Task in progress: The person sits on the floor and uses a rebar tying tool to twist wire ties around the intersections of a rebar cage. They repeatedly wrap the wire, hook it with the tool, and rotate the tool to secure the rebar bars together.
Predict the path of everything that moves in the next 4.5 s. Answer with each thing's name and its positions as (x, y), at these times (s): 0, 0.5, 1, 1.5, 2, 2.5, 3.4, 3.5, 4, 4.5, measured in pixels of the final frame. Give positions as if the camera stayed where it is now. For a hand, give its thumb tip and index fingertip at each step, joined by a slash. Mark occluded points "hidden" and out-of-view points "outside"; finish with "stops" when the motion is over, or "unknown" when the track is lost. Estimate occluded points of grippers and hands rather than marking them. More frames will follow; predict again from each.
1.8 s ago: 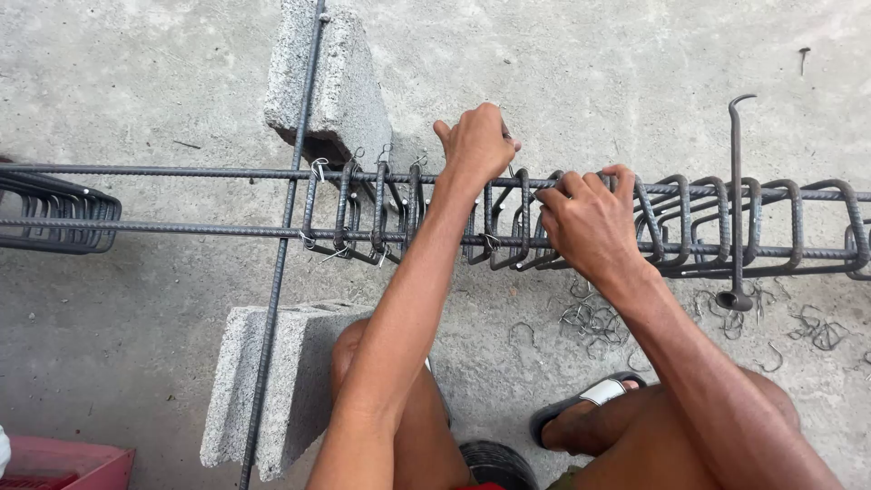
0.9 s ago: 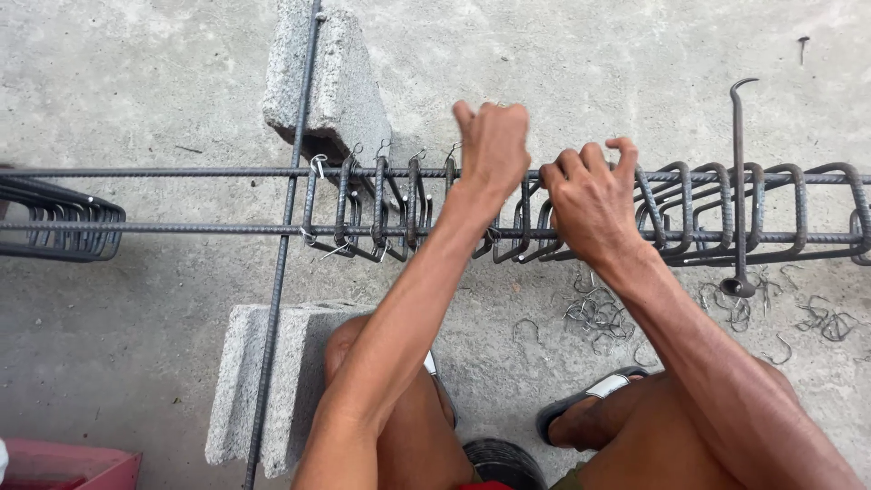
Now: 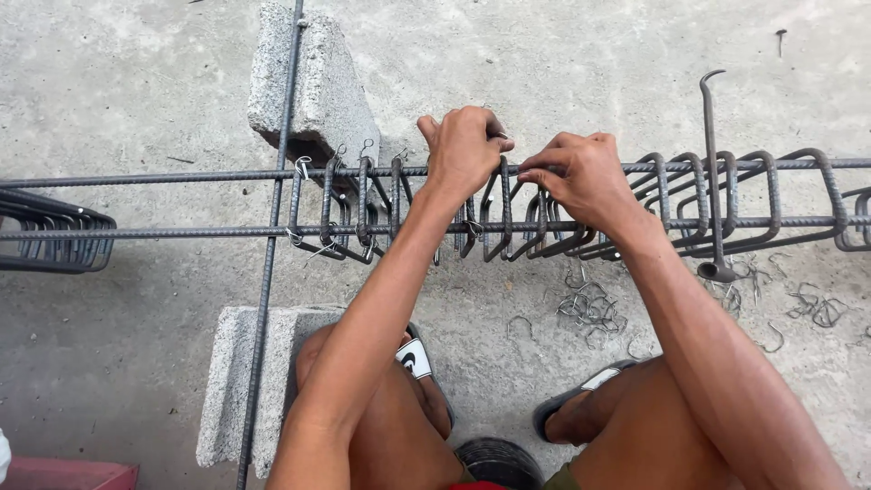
thin wire tie: (504, 139) (518, 157) (517, 149) (514, 147) (512, 155) (515, 158) hidden hidden hidden hidden
left hand: (506, 144)/(504, 142) (508, 164)/(513, 155) (503, 161)/(511, 156) (512, 153)/(505, 149) (510, 163)/(513, 157) (507, 170)/(514, 165) (504, 158)/(504, 163) (508, 158)/(503, 163) (503, 161)/(505, 166) (519, 158)/(505, 156)
right hand: (521, 179)/(520, 169) (521, 160)/(526, 157) (521, 155)/(526, 150) (518, 156)/(519, 147) (519, 164)/(518, 154) (526, 163)/(526, 156) (712, 216)/(741, 206) (705, 215)/(737, 203) (685, 214)/(717, 196) (686, 206)/(718, 196)

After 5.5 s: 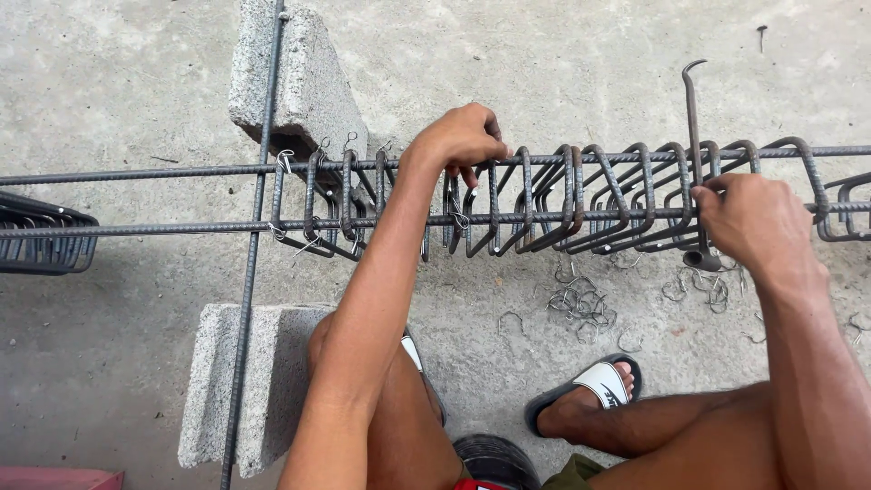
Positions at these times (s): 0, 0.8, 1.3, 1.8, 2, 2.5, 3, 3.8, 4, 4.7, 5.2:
steel rebar tying hook with T-handle: (697, 167) (732, 166) (745, 188) (597, 248) (590, 248) (608, 241) (619, 234) (598, 250) (598, 251) (588, 262) (582, 258)
left hand: (502, 159)/(494, 153) (512, 160)/(495, 154) (525, 158)/(507, 165) (522, 156)/(501, 161) (519, 153)/(501, 163) (524, 156)/(504, 162) (520, 158)/(502, 164) (521, 156)/(503, 157) (522, 151)/(506, 159) (510, 146)/(507, 154) (509, 149)/(503, 165)
right hand: (702, 191)/(713, 192) (737, 180)/(726, 212) (772, 237)/(732, 200) (618, 286)/(602, 239) (607, 289)/(597, 242) (662, 300)/(643, 235) (690, 303)/(659, 231) (637, 303)/(629, 254) (632, 300)/(629, 258) (625, 297)/(599, 269) (619, 290)/(593, 266)

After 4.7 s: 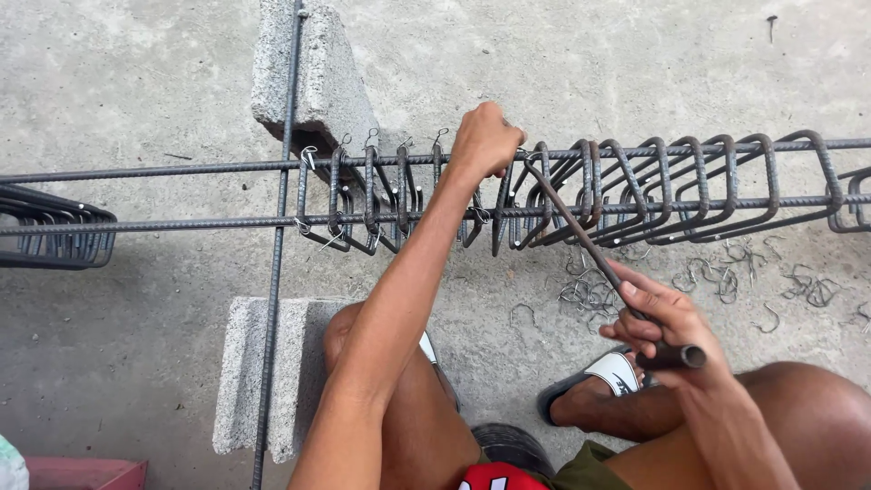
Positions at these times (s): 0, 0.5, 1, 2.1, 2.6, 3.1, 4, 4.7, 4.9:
steel rebar tying hook with T-handle: (595, 253) (587, 250) (605, 240) (610, 248) (609, 250) (607, 246) (609, 242) (606, 227) (612, 224)
rectangular rebar stirrup: (502, 204) (499, 202) (499, 199) (497, 187) (496, 189) (495, 190) (498, 195) stops
right hand: (630, 288)/(603, 261) (624, 282)/(598, 258) (631, 267)/(623, 257) (642, 282)/(628, 259) (638, 279)/(622, 258) (638, 277)/(618, 255) (631, 276)/(624, 259) (640, 274)/(639, 237) (649, 261)/(650, 223)

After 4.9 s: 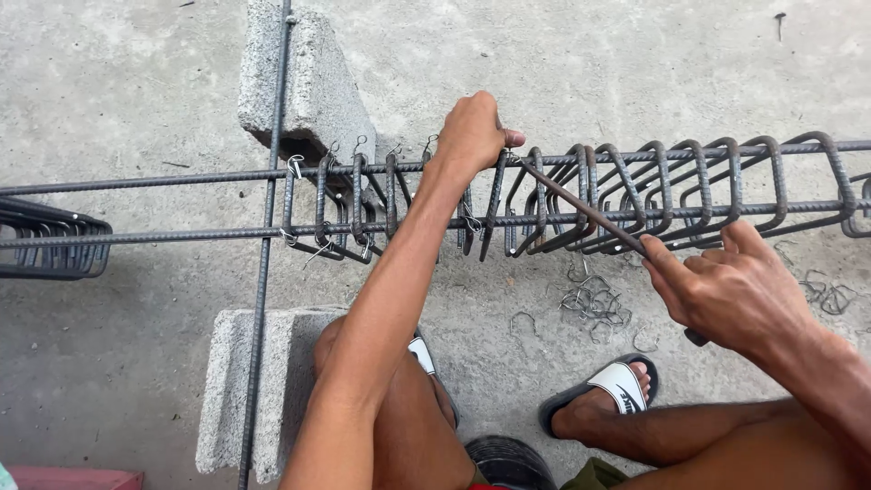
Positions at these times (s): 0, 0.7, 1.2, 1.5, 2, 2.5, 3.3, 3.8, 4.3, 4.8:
steel rebar tying hook with T-handle: (618, 233) (612, 269) (603, 283) (608, 284) (512, 266) (497, 250) (531, 244) (519, 230) (530, 217) (516, 233)
left hand: (524, 136)/(503, 141) (550, 169)/(508, 164) (525, 171)/(522, 150) (541, 155)/(518, 160) (534, 128)/(511, 152) (512, 115)/(500, 120) (516, 106)/(504, 118) (513, 153)/(498, 145) (496, 128)/(483, 129) (486, 114)/(473, 119)
right hand: (657, 273)/(658, 232) (640, 316)/(651, 300) (631, 331)/(640, 309) (636, 331)/(643, 315) (511, 320)/(504, 299) (490, 305)/(499, 280) (514, 301)/(515, 272) (505, 276)/(508, 253) (526, 265)/(521, 247) (511, 287)/(511, 262)

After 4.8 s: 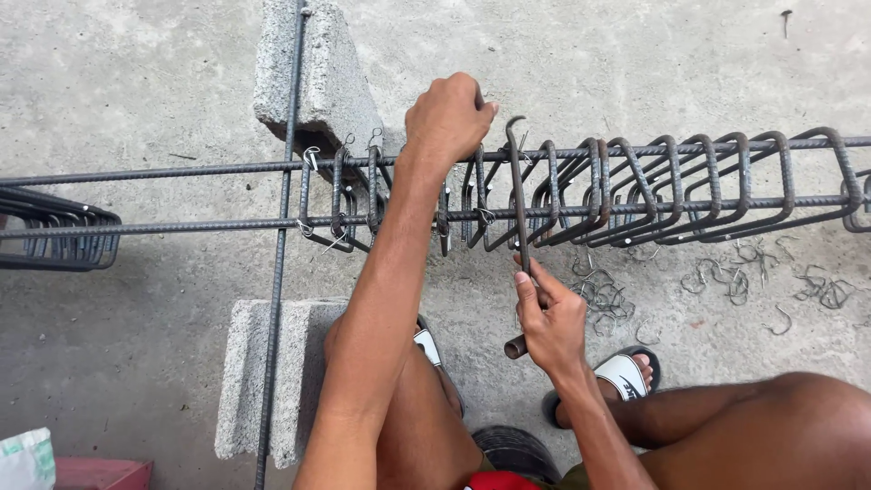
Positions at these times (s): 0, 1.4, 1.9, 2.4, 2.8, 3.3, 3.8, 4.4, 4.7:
steel rebar tying hook with T-handle: (521, 229) (533, 233) (504, 240) (508, 235) (504, 240) (506, 242) (531, 234) (610, 235) (626, 255)
left hand: (492, 111)/(479, 116) (488, 107)/(475, 114) (484, 111)/(470, 121) (489, 112)/(475, 121) (495, 113)/(481, 122) (491, 114)/(476, 123) (497, 119)/(484, 127) (539, 157)/(521, 155) (534, 147)/(521, 153)
right hand: (516, 282)/(516, 257) (518, 282)/(518, 257) (501, 285)/(501, 262) (504, 282)/(502, 258) (503, 286)/(499, 266) (504, 286)/(502, 265) (521, 278)/(518, 259) (617, 280)/(615, 264) (655, 312)/(658, 276)

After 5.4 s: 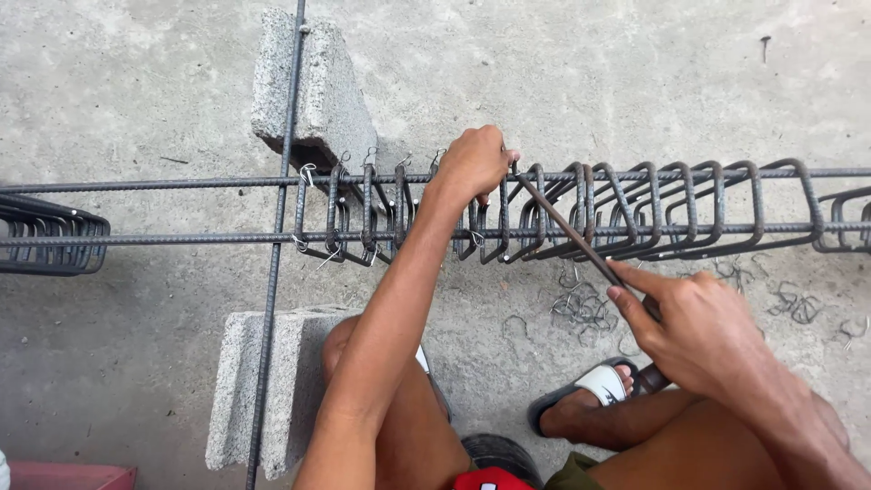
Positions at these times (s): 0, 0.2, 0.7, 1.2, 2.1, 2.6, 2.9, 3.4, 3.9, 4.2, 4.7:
steel rebar tying hook with T-handle: (593, 257) (581, 254) (566, 263) (585, 272) (585, 280) (587, 272) (582, 269) (595, 267) (588, 291) (614, 293) (622, 297)
left hand: (515, 161)/(499, 170) (513, 153)/(499, 155) (511, 157)/(495, 154) (520, 158)/(507, 158) (486, 161)/(491, 161) (487, 159)/(492, 158) (491, 158)/(493, 155) (500, 161)/(496, 153) (508, 156)/(499, 158) (538, 171)/(502, 180) (517, 190)/(500, 161)
right hand: (618, 292)/(623, 272) (607, 310)/(612, 272) (593, 321)/(597, 295) (617, 333)/(594, 280) (643, 372)/(591, 291) (690, 346)/(597, 284) (687, 339)/(591, 290) (632, 360)/(608, 277) (641, 380)/(601, 298) (675, 399)/(634, 301) (688, 410)/(647, 317)

